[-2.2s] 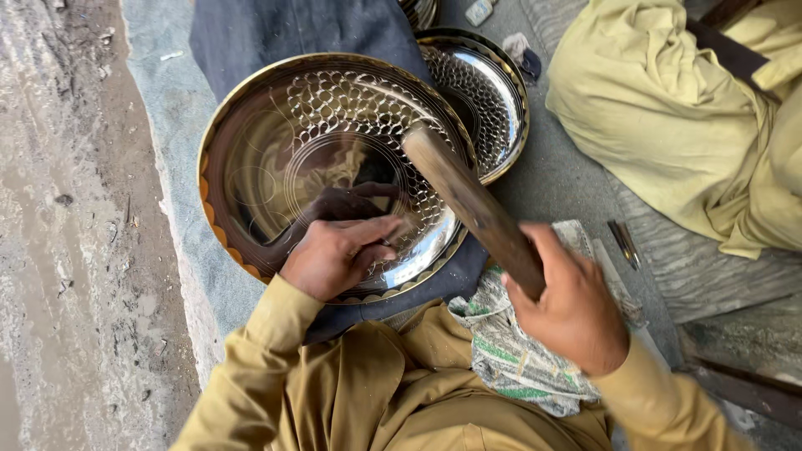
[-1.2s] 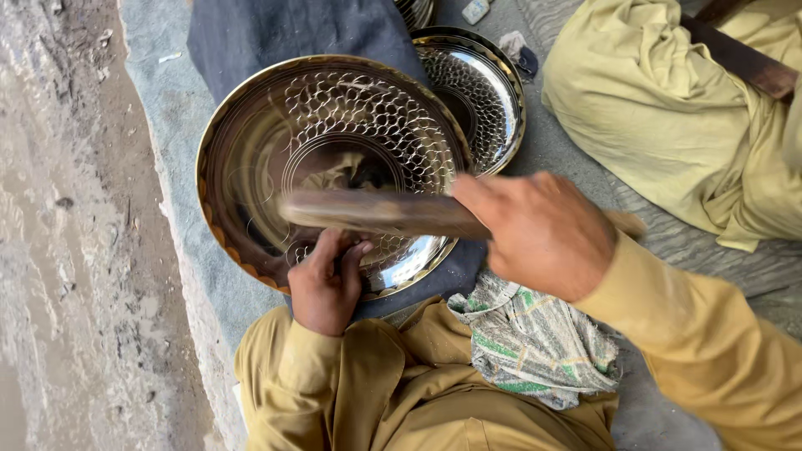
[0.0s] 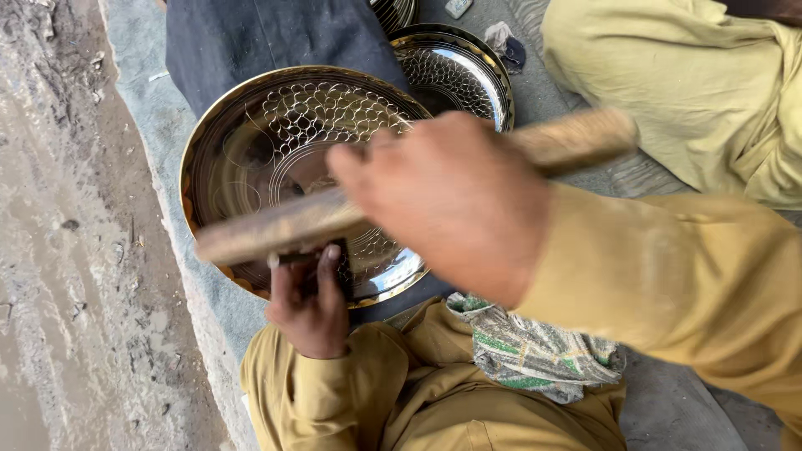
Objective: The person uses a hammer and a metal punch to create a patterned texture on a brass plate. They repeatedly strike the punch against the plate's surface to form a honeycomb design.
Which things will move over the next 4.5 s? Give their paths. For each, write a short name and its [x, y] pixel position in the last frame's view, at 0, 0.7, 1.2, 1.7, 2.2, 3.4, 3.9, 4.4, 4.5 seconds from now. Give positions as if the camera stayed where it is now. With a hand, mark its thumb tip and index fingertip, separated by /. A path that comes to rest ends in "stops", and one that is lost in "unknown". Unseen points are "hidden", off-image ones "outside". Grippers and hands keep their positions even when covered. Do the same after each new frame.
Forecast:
wooden mallet stick: [414, 188] [457, 213] [410, 204] [375, 189] [452, 172] [457, 192] [466, 92] [483, 230] [504, 214]
small metal punch: [296, 257] [341, 243] [321, 256] [302, 268] hidden [264, 230] [368, 208] [398, 212] [402, 215]
left hand: [329, 246]/[308, 239] [356, 250]/[353, 236] [334, 262]/[300, 247] [338, 256]/[311, 252] [346, 251]/[323, 240] [296, 243]/[286, 241] [377, 239]/[369, 192] [395, 235]/[407, 196] [397, 239]/[410, 201]
right hand: [385, 188]/[379, 162] [512, 227]/[495, 202] [372, 229]/[378, 212] [339, 218]/[353, 189] [395, 205]/[396, 182] [465, 252]/[478, 214] [452, 177]/[487, 134] [528, 269]/[533, 221] [521, 279]/[525, 229]

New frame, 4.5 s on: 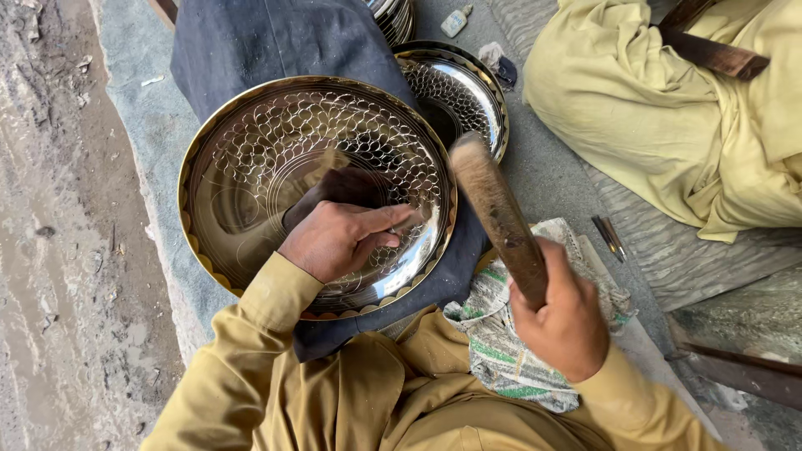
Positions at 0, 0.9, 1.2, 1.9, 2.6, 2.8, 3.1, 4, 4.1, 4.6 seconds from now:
wooden mallet stick: [501, 225] [468, 215] [414, 206] [494, 246] [494, 273] [503, 267] [505, 257] [474, 221] [443, 193] [479, 250]
small metal punch: [403, 222] [391, 217] [357, 229] [414, 230] [435, 264] [433, 259] [420, 236] [359, 223] [346, 220] [404, 235]
large patterned brass plate: [317, 197] [328, 186] [321, 187] [319, 185] [323, 181] [323, 180] [329, 183] [326, 178] [324, 184] [322, 183]
left hand: [397, 245]/[412, 209] [382, 234]/[391, 204] [365, 236]/[350, 217] [383, 244]/[416, 220] [406, 267]/[440, 259] [401, 263]/[433, 252] [382, 250]/[416, 229] [359, 240]/[340, 238] [372, 243]/[364, 233] [383, 250]/[404, 222]
right hand: [515, 289]/[521, 240] [528, 257]/[518, 216] [518, 241]/[487, 207] [524, 296]/[537, 251] [458, 309]/[491, 289] [462, 307]/[489, 281] [487, 301]/[513, 278] [469, 213]/[460, 184] [503, 210]/[480, 169] [517, 297]/[522, 252]

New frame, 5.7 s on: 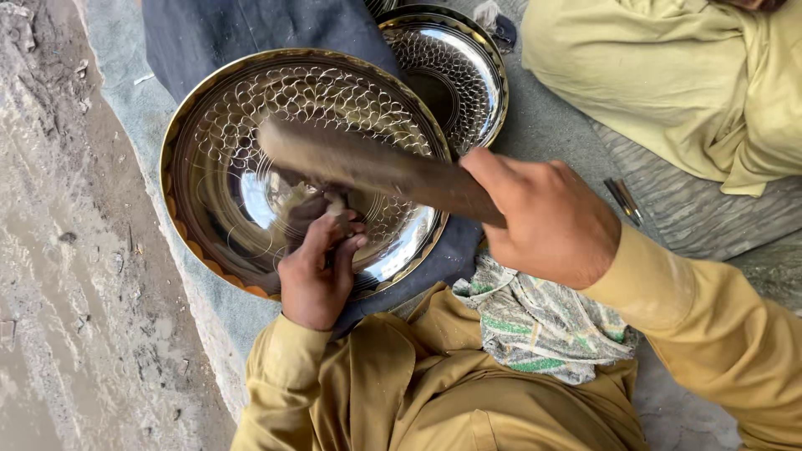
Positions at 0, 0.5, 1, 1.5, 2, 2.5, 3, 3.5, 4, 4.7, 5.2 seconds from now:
wooden mallet stick: [407, 178] [462, 179] [463, 200] [469, 255] [489, 206] [438, 208] [428, 169] [499, 197] [465, 243] [452, 219] [419, 179]
small metal punch: [337, 213] [346, 216] [354, 218] [413, 239] [397, 218] [349, 226] [325, 236] [362, 234] [403, 233] [380, 227] [330, 232]
large patterned brass plate: [306, 174] [313, 168] [309, 169] [309, 168] [304, 159] [306, 171] [300, 175] [306, 169] [308, 163] [310, 157] [299, 176]
left hand: [354, 235]/[345, 212] [352, 235]/[328, 223] [365, 236]/[350, 199] [382, 250]/[419, 229] [380, 241]/[396, 206] [358, 240]/[351, 211] [355, 241]/[340, 228] [365, 239]/[354, 222] [392, 252]/[407, 221] [377, 247]/[376, 211] [360, 251]/[343, 237]
right hand: [492, 224]/[472, 177] [448, 182]/[408, 137] [535, 213]/[501, 179] [486, 299]/[498, 271] [500, 269]/[520, 242] [492, 222]/[471, 185] [444, 176]/[403, 140] [520, 207]/[485, 172] [503, 291]/[510, 257] [502, 249]/[493, 208] [448, 186]/[410, 134]

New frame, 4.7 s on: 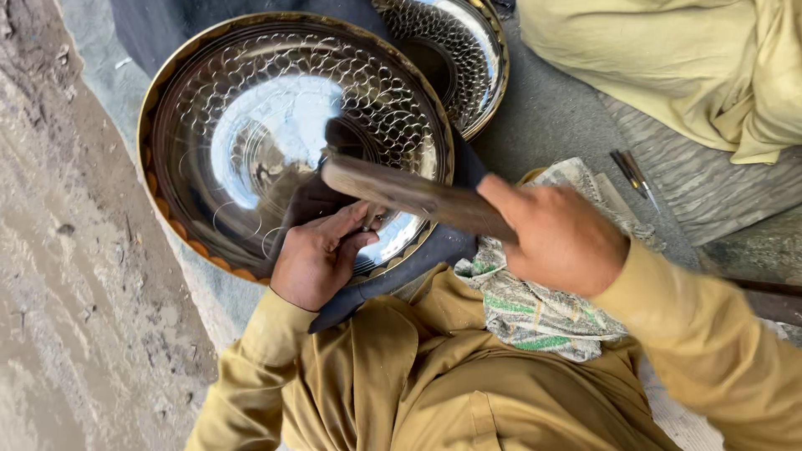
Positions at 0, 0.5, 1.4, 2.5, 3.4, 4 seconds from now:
wooden mallet stick: [445, 204] [407, 166] [469, 244] [416, 183] [475, 227] [418, 130]
small metal punch: [372, 218] [322, 226] [411, 247] [341, 227] [400, 238] [275, 217]
large patterned brass plate: [294, 150] [286, 170] [295, 164] [299, 163] [293, 161] [297, 177]
left hand: [371, 238]/[367, 202] [354, 244]/[336, 230] [392, 266]/[414, 238] [357, 249]/[339, 215] [387, 263]/[406, 224] [302, 230]/[267, 204]
right hand: [498, 232]/[486, 190] [438, 171]/[394, 118] [491, 295]/[501, 261] [465, 186]/[429, 163] [499, 287]/[507, 256] [434, 207]/[446, 169]

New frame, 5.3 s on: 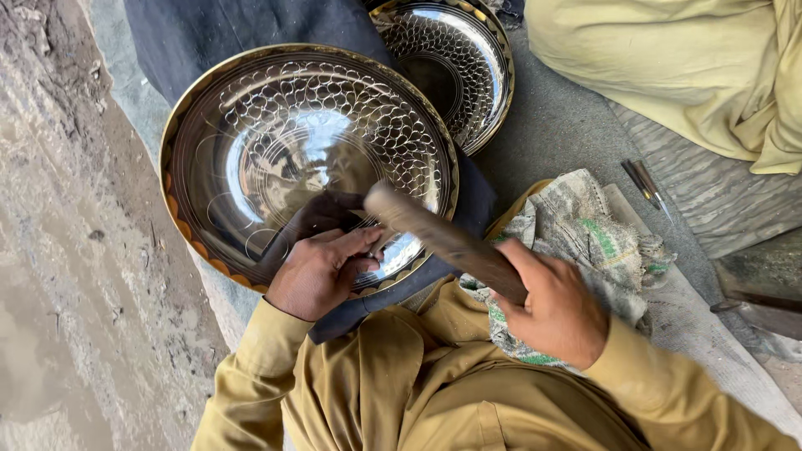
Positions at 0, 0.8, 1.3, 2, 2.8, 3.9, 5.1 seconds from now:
wooden mallet stick: [454, 246] [419, 209] [368, 182] [439, 195] [360, 177] [412, 157] [357, 170]
small metal punch: [381, 239] [331, 244] [300, 263] [369, 243] [304, 241] [204, 311] [322, 238]
large patterned brass plate: [308, 172] [307, 176] [308, 177] [302, 176] [302, 178] [311, 220] [306, 185]
left hand: [372, 267]/[380, 231] [344, 262]/[325, 234] [334, 262]/[305, 261] [365, 268]/[364, 234] [335, 265]/[304, 241] [257, 320]/[216, 291] [355, 258]/[324, 234]
right hand: [498, 291]/[503, 261] [459, 214]/[428, 184] [368, 203]/[361, 191] [488, 275]/[478, 244] [437, 207]/[410, 183] [446, 225]/[448, 180] [424, 185]/[379, 147]

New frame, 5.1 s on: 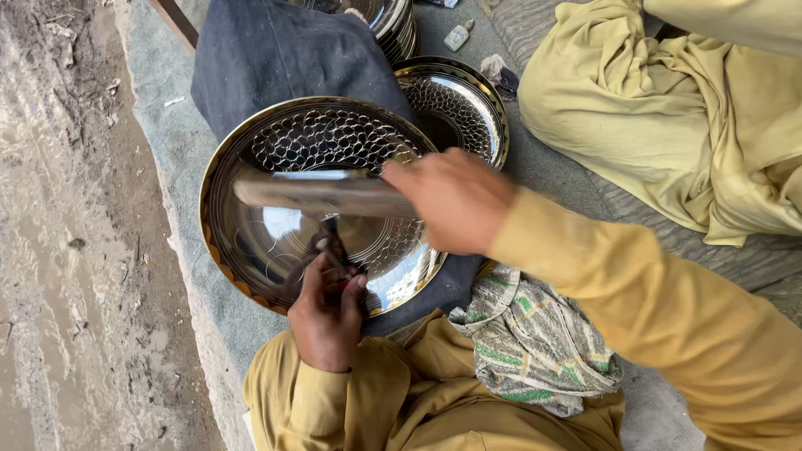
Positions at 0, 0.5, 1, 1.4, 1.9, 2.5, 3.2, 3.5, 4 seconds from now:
wooden mallet stick: [376, 198] [372, 175] [421, 190] [460, 225] [463, 250] [414, 185] [472, 205] [408, 191] [377, 174]
small metal punch: [333, 257] [326, 265] [340, 256] [379, 250] [365, 244] [333, 268] [357, 255] [351, 252] [334, 264]
left hand: [360, 278]/[335, 253] [357, 276]/[322, 265] [369, 276]/[343, 251] [384, 279]/[373, 243] [382, 275]/[376, 246] [366, 275]/[333, 263] [379, 273]/[360, 247] [378, 272]/[355, 244] [371, 269]/[342, 266]
right hand: [432, 217]/[397, 181] [381, 191]/[356, 155] [450, 200]/[424, 185] [519, 269]/[495, 223] [495, 304]/[498, 273] [407, 210]/[399, 187] [475, 213]/[447, 186] [448, 213]/[421, 187] [365, 191]/[364, 169]

